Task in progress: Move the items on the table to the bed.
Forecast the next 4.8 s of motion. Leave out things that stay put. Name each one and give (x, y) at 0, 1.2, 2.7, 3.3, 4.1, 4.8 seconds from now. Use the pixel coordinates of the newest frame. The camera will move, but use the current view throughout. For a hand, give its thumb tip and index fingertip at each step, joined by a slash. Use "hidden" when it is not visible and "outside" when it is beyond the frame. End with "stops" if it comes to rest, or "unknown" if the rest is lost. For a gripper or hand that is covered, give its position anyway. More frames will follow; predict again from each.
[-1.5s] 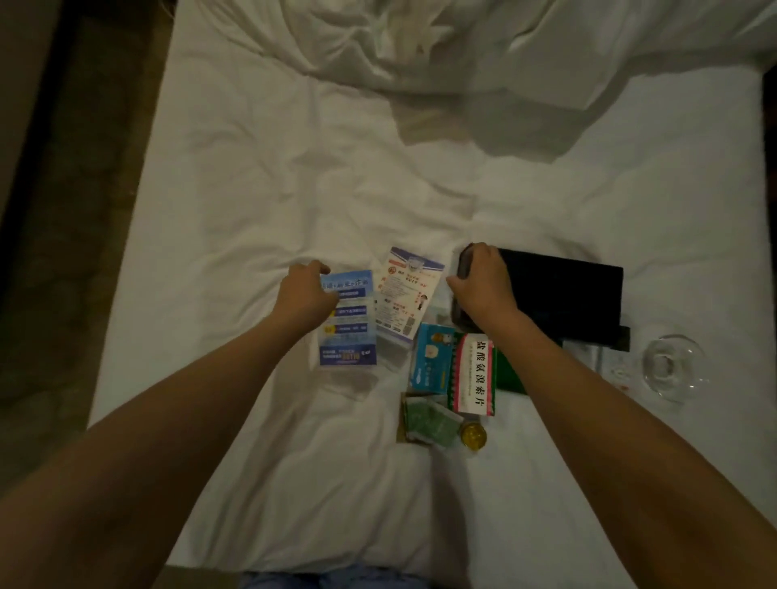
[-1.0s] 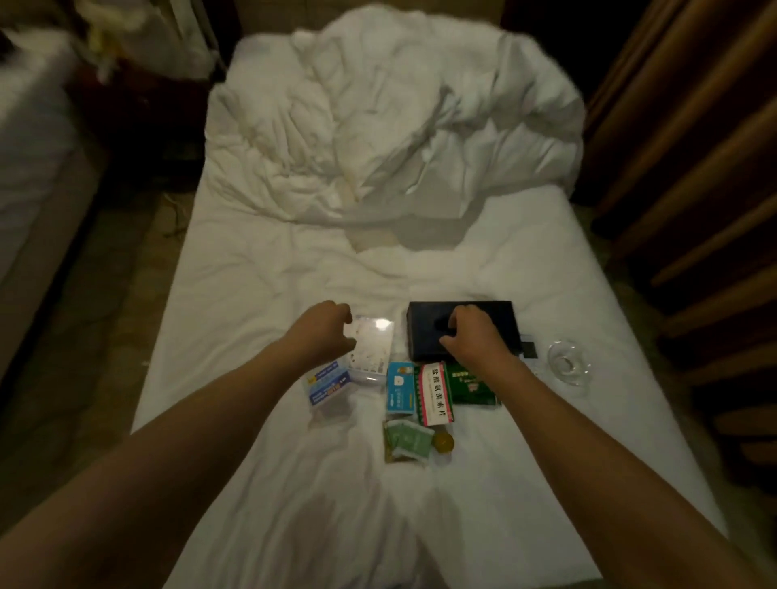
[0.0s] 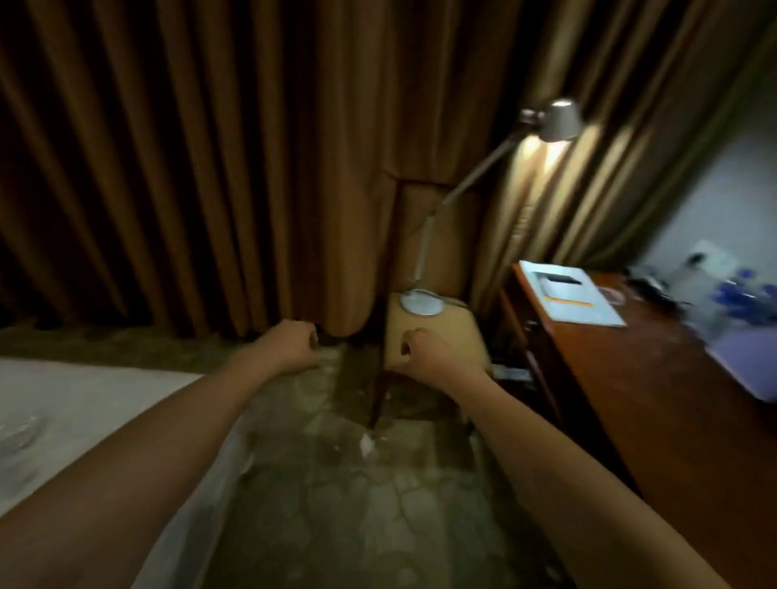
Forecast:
purple cityscape calendar: (750, 355) (750, 355) outside outside outside outside
black razor: hidden (735, 323) (744, 377) (730, 342) outside outside
left hand: (318, 356)/(316, 346) (615, 306)/(617, 302) (732, 381)/(743, 384) (708, 346)/(715, 348) (764, 383)/(768, 381) outside
right hand: (395, 360)/(400, 346) (670, 355)/(681, 352) (766, 383)/(774, 389) (770, 378)/(770, 376) (748, 453)/(759, 455) (395, 550)/(401, 563)

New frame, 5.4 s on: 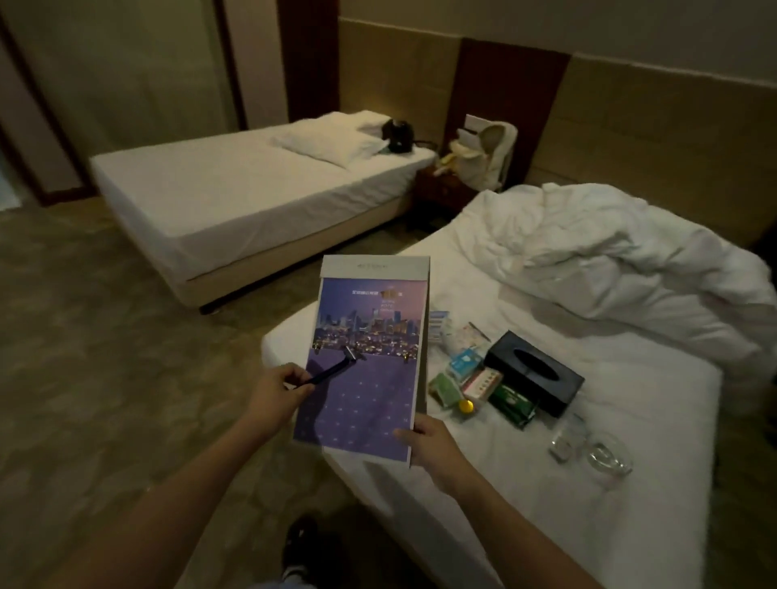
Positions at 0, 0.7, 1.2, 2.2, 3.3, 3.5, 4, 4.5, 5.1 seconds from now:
purple cityscape calendar: (367, 358) (375, 328) (378, 338) (380, 347) stops
black razor: (331, 369) (363, 331) (389, 341) (404, 356) stops
left hand: (311, 385)/(314, 387) (350, 334)/(349, 335) (379, 346)/(378, 345) (385, 340)/(387, 339) outside unknown
right hand: (397, 438)/(386, 426) (383, 353)/(381, 351) (400, 363)/(403, 357) (425, 370)/(432, 370) unknown

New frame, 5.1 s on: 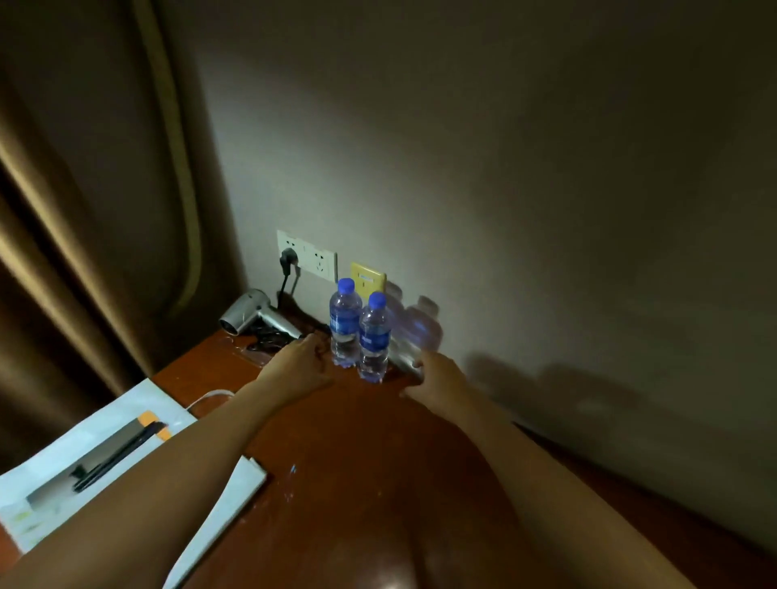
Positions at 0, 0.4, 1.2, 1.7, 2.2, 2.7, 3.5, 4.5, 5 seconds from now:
water bottle with blue cap: (345, 323) (343, 321) (347, 365) outside hidden hidden hidden hidden hidden
water bottle with blue cap: (375, 338) (371, 331) (404, 384) outside hidden hidden hidden hidden hidden
left hand: (332, 373)/(326, 348) (349, 338)/(335, 293) (365, 363)/(355, 340) outside/(627, 555) unknown
right hand: (400, 390)/(406, 360) (357, 344)/(378, 304) (384, 387)/(406, 358) outside unknown

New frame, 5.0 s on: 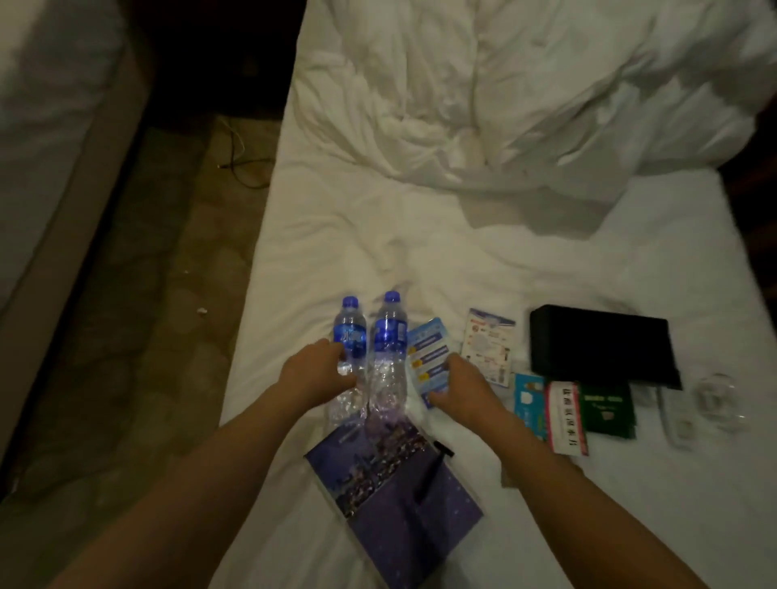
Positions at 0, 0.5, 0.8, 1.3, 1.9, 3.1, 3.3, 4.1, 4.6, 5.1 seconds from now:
left hand: (363, 373)/(348, 357) (700, 577)/(678, 511) outside unknown
right hand: (425, 394)/(433, 373) outside/(744, 568) outside unknown

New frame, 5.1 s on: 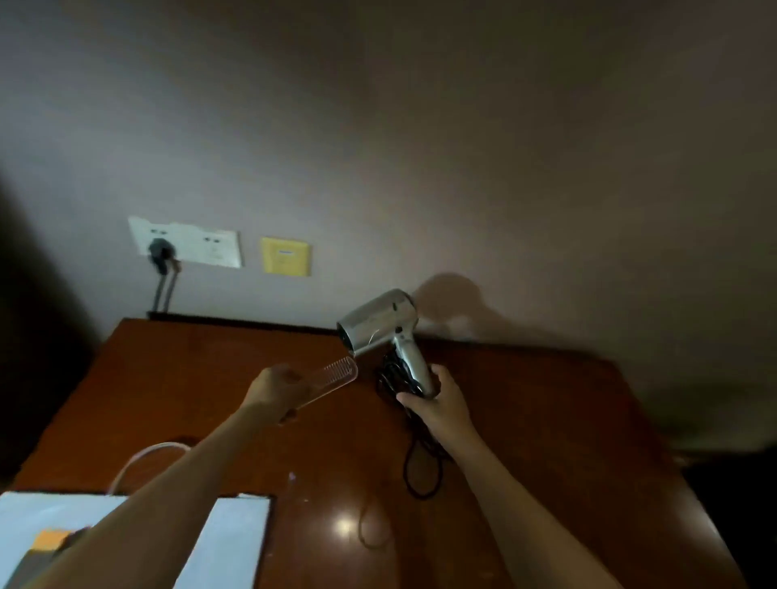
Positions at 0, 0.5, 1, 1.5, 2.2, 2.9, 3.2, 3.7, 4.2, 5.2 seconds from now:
silver hair dryer with cord: (391, 332) outside hidden hidden hidden hidden hidden hidden hidden hidden
clear plastic comb: (325, 380) outside outside hidden hidden hidden hidden hidden hidden hidden
left hand: (313, 384)/(306, 383) outside outside unknown
right hand: (395, 395)/(417, 369) outside unknown

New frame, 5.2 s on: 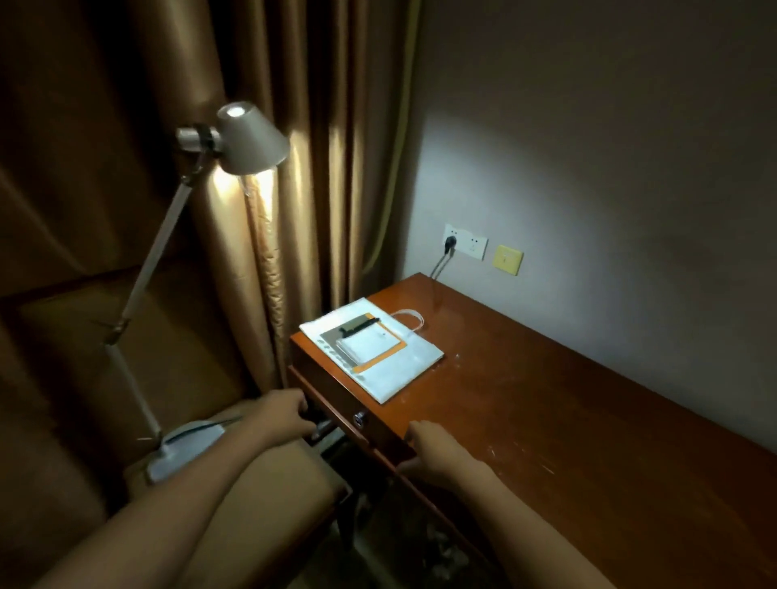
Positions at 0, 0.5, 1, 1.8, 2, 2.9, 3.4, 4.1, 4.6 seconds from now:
orange notepad holder with pens: (364, 342) (364, 342) (364, 342) (372, 345) (371, 338) (487, 359) outside hidden hidden
white paper bag: (374, 352) (374, 352) (374, 352) (376, 351) (378, 342) (524, 409) outside hidden hidden
left hand: (314, 422)/(307, 410) (335, 349)/(327, 342) (366, 322)/(345, 308) (371, 330)/(349, 325) (369, 319)/(347, 318) (488, 331)/(470, 339) outside unknown
right hand: (394, 467)/(401, 443) (390, 372)/(401, 362) (399, 323)/(408, 321) (394, 325)/(401, 320) (397, 319)/(398, 315) (575, 407)/(580, 403) unknown

